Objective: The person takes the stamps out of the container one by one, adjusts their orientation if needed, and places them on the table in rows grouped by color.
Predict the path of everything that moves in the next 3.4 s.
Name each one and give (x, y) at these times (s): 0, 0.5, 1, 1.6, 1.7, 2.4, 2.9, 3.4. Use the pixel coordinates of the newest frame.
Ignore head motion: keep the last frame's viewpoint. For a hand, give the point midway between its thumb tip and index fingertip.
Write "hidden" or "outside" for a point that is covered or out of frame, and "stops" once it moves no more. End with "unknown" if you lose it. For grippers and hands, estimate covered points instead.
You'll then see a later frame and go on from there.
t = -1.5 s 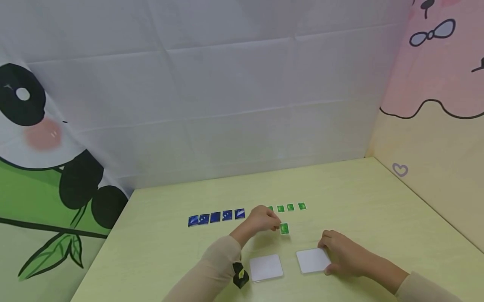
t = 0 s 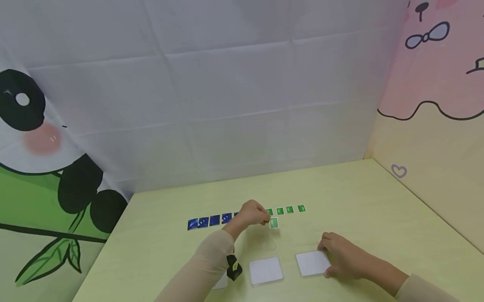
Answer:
green stamp with white border: (274, 223) (269, 221) (267, 220) (265, 217) (264, 217) (261, 215) stops
left hand: (263, 218) (258, 217) (256, 216) (253, 214) (253, 214) (245, 211) stops

